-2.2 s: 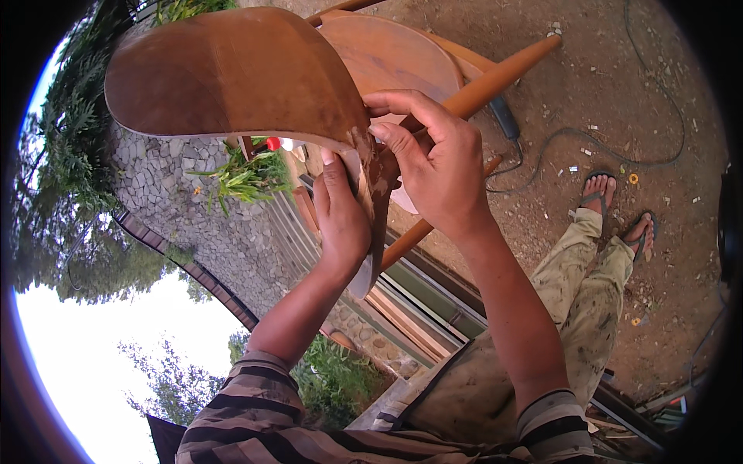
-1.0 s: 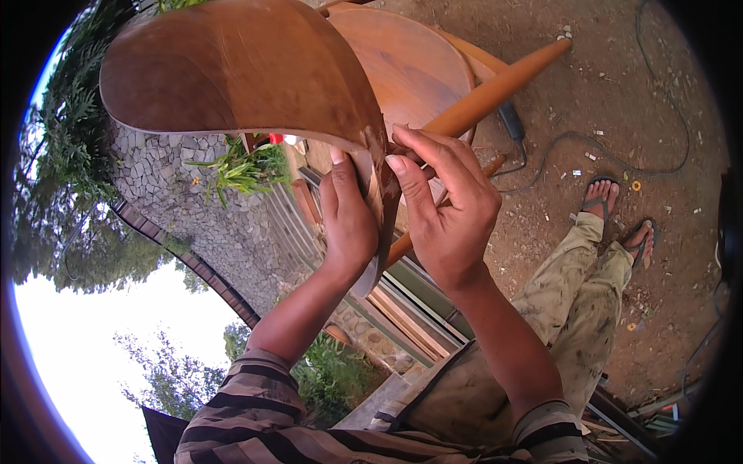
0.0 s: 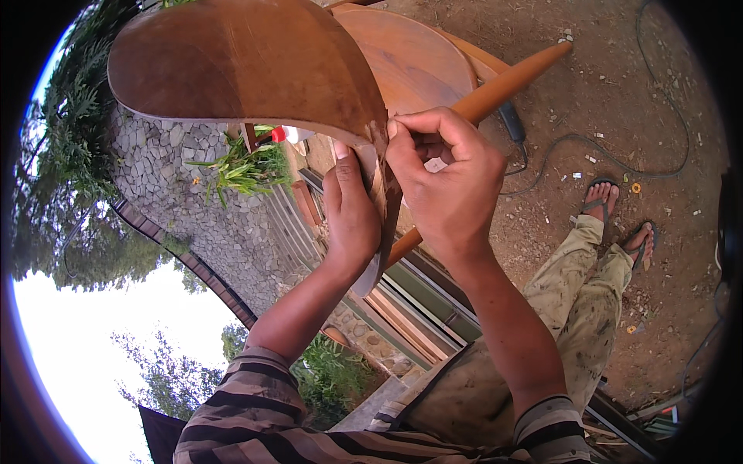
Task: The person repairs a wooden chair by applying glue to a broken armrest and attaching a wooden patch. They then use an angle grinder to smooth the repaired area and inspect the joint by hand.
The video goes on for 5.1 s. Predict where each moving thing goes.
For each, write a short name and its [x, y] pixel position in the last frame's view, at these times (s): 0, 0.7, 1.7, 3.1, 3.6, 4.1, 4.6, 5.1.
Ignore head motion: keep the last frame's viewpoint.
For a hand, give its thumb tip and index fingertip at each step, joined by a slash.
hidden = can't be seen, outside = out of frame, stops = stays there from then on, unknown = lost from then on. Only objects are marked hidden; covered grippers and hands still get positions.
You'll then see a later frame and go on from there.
left hand: [336, 146]/[374, 151] [337, 149]/[361, 146] [366, 151]/[385, 160] [360, 243]/[370, 258] [361, 241]/[371, 252] [370, 253]/[374, 261] [371, 266]/[382, 265] [373, 271]/[385, 262]
right hand: [398, 128]/[400, 123] [394, 122]/[402, 121] [409, 181]/[397, 135] [393, 254]/[387, 206] [378, 208]/[378, 180] [384, 242]/[397, 224] [381, 243]/[394, 155] [407, 255]/[465, 186]

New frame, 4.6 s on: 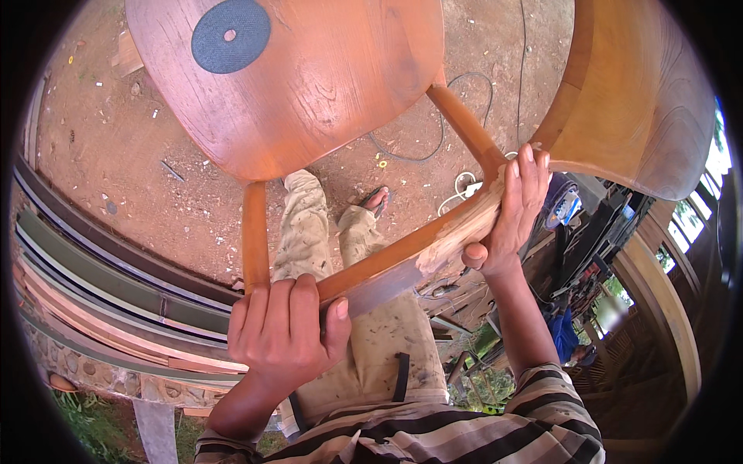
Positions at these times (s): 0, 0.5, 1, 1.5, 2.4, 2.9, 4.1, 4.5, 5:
left hand: [337, 294]/[301, 286] [345, 299]/[310, 279] [352, 302]/[312, 278] [353, 301]/[313, 278] [347, 303]/[308, 280] [348, 303]/[306, 280] [355, 302]/[315, 281] [355, 304]/[312, 285] [356, 308]/[315, 287]
right hand: [464, 254]/[498, 166] [469, 256]/[522, 208] [507, 230]/[534, 196] [532, 210]/[527, 189] [523, 209]/[519, 190] [527, 205]/[520, 189] [530, 180]/[537, 162] [507, 196]/[530, 184] [504, 193]/[513, 183]

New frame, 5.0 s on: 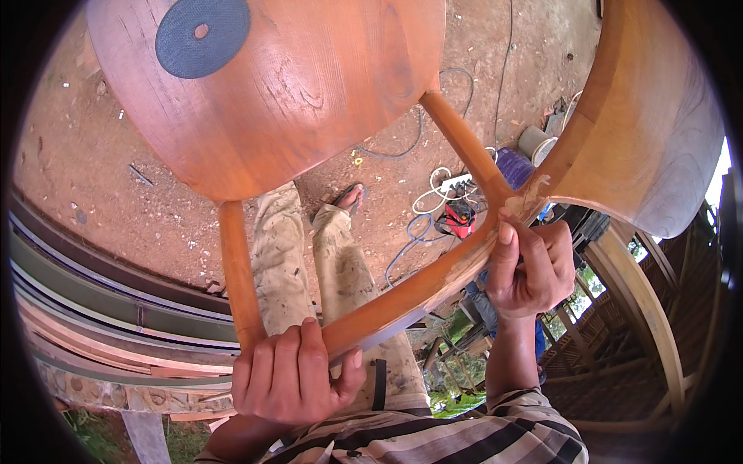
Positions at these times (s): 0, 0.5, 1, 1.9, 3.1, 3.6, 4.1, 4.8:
left hand: [349, 349]/[303, 327] [352, 348]/[306, 318] [344, 342]/[307, 320] [308, 328]/[295, 330] [321, 287]/[276, 263] [358, 279]/[308, 267] [484, 199]/[415, 188] [466, 219]/[415, 172]
right hand: [496, 225]/[505, 214] [511, 191]/[540, 166] [500, 199]/[523, 193] [489, 187]/[511, 196] [394, 283]/[402, 242] [400, 298]/[414, 257] [384, 261]/[380, 243] [520, 221]/[516, 172]

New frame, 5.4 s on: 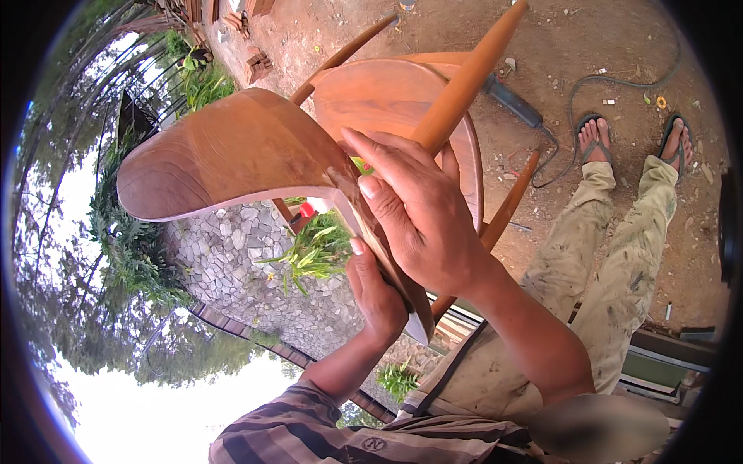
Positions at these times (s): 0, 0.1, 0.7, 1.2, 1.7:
left hand: [352, 246]/[381, 227] [344, 245]/[391, 232] [343, 252]/[399, 245] [346, 255]/[383, 231] [348, 257]/[388, 238]
right hand: [366, 186]/[354, 144] [372, 165]/[356, 144] [359, 156]/[362, 155] [402, 251]/[396, 211] [391, 214]/[385, 201]

